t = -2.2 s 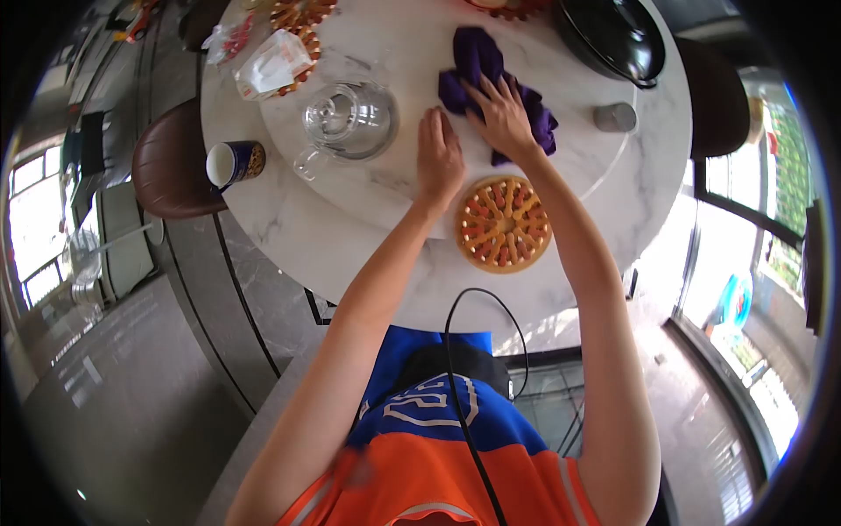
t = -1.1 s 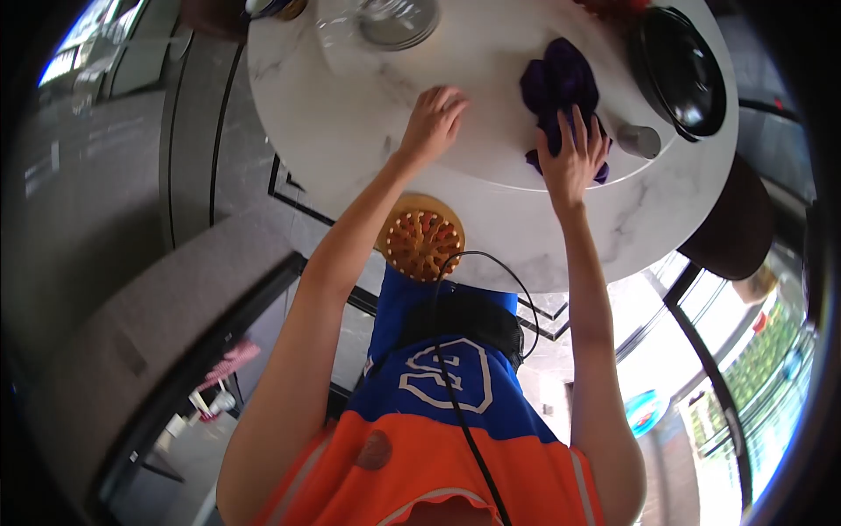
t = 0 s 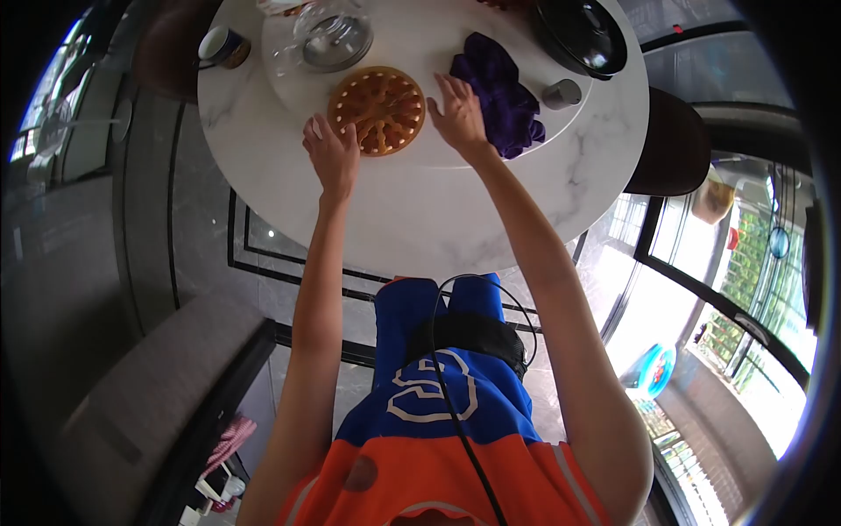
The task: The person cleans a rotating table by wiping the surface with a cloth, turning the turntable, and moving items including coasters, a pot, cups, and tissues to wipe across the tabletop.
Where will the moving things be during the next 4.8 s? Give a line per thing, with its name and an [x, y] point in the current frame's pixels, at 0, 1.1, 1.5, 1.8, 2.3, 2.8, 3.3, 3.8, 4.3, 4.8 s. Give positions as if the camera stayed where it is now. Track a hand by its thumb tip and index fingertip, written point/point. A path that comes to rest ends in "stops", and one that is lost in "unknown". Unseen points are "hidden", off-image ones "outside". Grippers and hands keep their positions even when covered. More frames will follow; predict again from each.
purple cloth: [499, 92] [500, 109] [514, 111] [496, 72] [505, 87] [533, 95] [527, 99] [518, 106] [551, 123] [555, 123]
round wooden trivet: [377, 112] [410, 108] stops
small metal canister: [561, 93] [556, 103] [511, 82] [456, 123] [462, 117] [488, 112] stops
black lidded pot: [581, 33] [581, 33] [581, 33] [581, 33] [581, 33] [581, 33] [581, 33] [571, 30] [562, 31] [553, 35]
left hand: [351, 126]/[323, 115] [566, 124]/[570, 98] [516, 104]/[511, 76] [457, 145]/[459, 111] [463, 142]/[464, 115] [559, 93]/[541, 74] [587, 84]/[587, 100] [561, 77]/[538, 71] [522, 53]/[524, 67] [525, 55]/[504, 49]
right hand: [428, 100]/[438, 73] [475, 139]/[470, 105] [491, 133]/[491, 96] [462, 68]/[450, 37] [477, 96]/[465, 64] [515, 116]/[521, 87] [520, 118]/[507, 88] [517, 121]/[504, 92] [558, 132]/[542, 106] [562, 139]/[546, 119]

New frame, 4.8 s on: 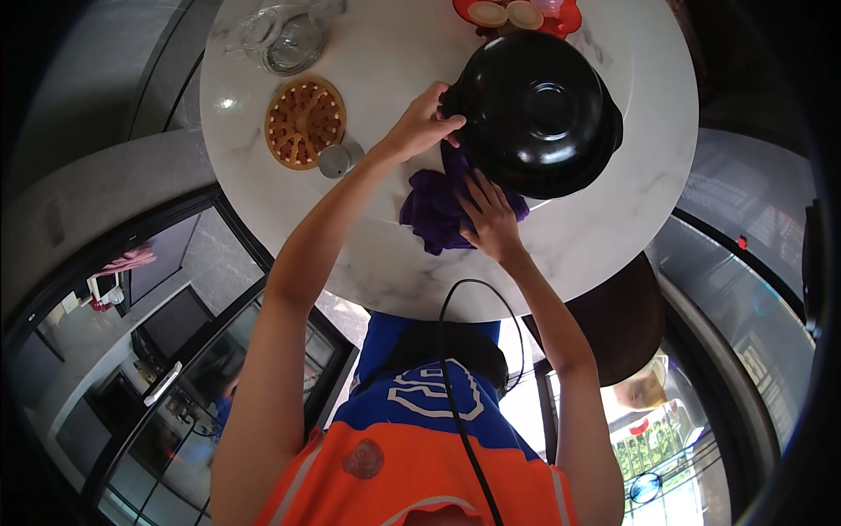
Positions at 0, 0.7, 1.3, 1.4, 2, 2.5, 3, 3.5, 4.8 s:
purple cloth: [453, 204] [464, 210] [550, 126] [551, 120] [526, 145] [482, 166] [448, 179] [280, 141] [210, 141]
black lidded pot: [532, 114] [460, 93] [380, 90] [176, 74] stops
round marble turntable: [440, 85] [440, 85] [440, 85] [440, 85] [440, 85] [440, 85] [440, 85] [272, 112] [289, 85]
left hand: [464, 115]/[457, 97] [381, 101]/[381, 86] [305, 83]/[310, 60] [305, 89]/[310, 59] [472, 188]/[462, 154] [425, 187]/[422, 156] [399, 177]/[396, 147] [220, 196]/[215, 177] [193, 154]/[188, 141]
right hand: [456, 224]/[458, 194] [478, 219]/[484, 192] [532, 83]/[543, 59] [519, 82]/[537, 56] [487, 128]/[489, 83] [463, 160]/[479, 123] [419, 182]/[436, 147] [277, 142]/[281, 116] [207, 155]/[191, 140]

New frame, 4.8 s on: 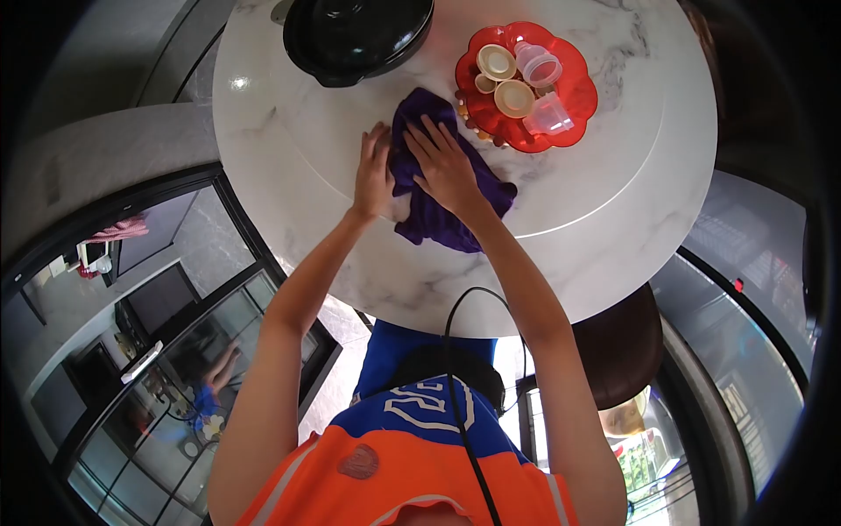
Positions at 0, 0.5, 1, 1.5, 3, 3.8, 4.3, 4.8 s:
purple cloth: [447, 174] [455, 189] [448, 171] [546, 161] [522, 128] [561, 162] [473, 208] [632, 143]
red plate with small cups: [526, 87] [542, 84] [549, 98] [573, 14] [600, 30] stops
left hand: [389, 155]/[398, 134] [523, 112]/[465, 60] [502, 74]/[488, 61] [526, 13]/[512, 9] [429, 160]/[431, 133] [397, 142]/[398, 122] [393, 148]/[394, 128] [392, 154]/[400, 130]
right hand: [420, 182]/[410, 140] [428, 212]/[434, 170] [426, 203]/[428, 155] [537, 141]/[570, 112] [487, 103]/[507, 75] [581, 154]/[592, 123] [457, 238]/[459, 200] [604, 148]/[629, 135]

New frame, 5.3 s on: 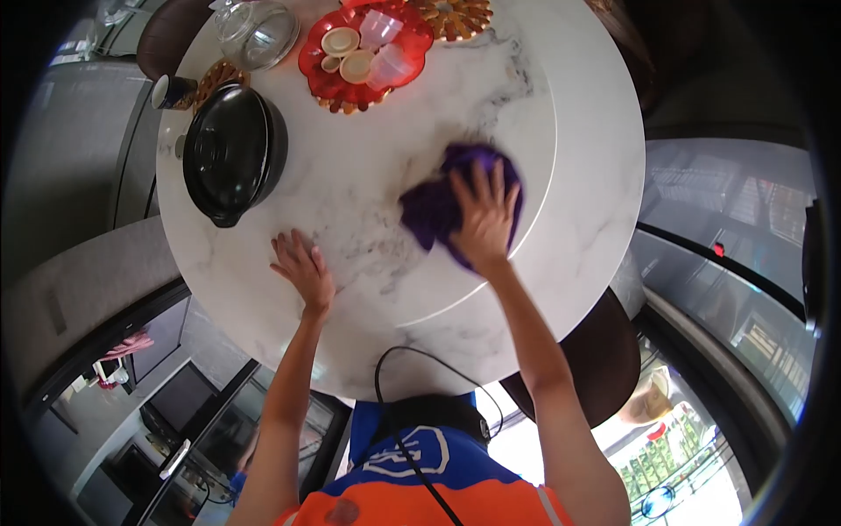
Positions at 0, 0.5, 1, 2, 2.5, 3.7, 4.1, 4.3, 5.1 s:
purple cloth: [465, 204] [434, 178] [329, 239] [224, 306] [315, 374] [362, 336] [327, 353] [334, 348] [275, 373]
round marble turntable: [368, 164] [338, 188] [319, 202] [312, 252] [315, 240] [340, 218] [312, 244] stops
left hand: [313, 248]/[294, 232] [272, 272]/[252, 255] [235, 300]/[219, 284] [220, 335]/[206, 327] [232, 335]/[219, 325] [248, 336]/[232, 326] [167, 293]/[165, 291] [173, 294]/[179, 292] [201, 345]/[208, 339]
right hand: [450, 226]/[453, 170] [416, 215]/[419, 172] [329, 277]/[310, 243] [229, 319]/[207, 300] [331, 389]/[304, 368] [352, 340]/[386, 354] [322, 357]/[342, 366] [325, 353]/[350, 361] [268, 373]/[293, 393]

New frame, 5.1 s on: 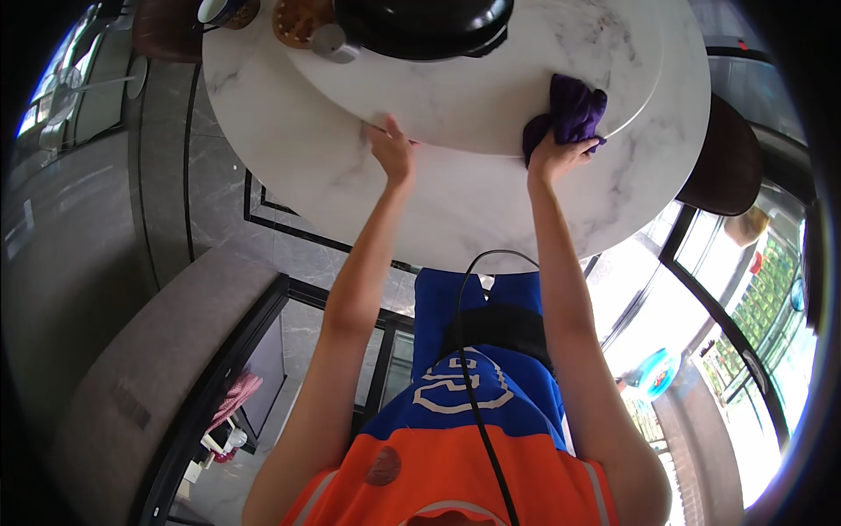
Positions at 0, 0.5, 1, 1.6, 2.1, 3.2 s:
purple cloth: [566, 116] [485, 141] [518, 165] [394, 185] [529, 333] [349, 187]
round marble turntable: [467, 53] [477, 44] [473, 60] [500, 84] stops
left hand: [388, 112]/[386, 121] [409, 133]/[412, 136] [349, 111]/[353, 115] [345, 210]/[339, 203] [446, 345]/[436, 340] [356, 221]/[333, 195]
right hand: [550, 124]/[599, 143] [484, 160]/[543, 152] [522, 181]/[558, 164] [396, 220]/[386, 188] [526, 344]/[528, 327] [349, 221]/[344, 203]

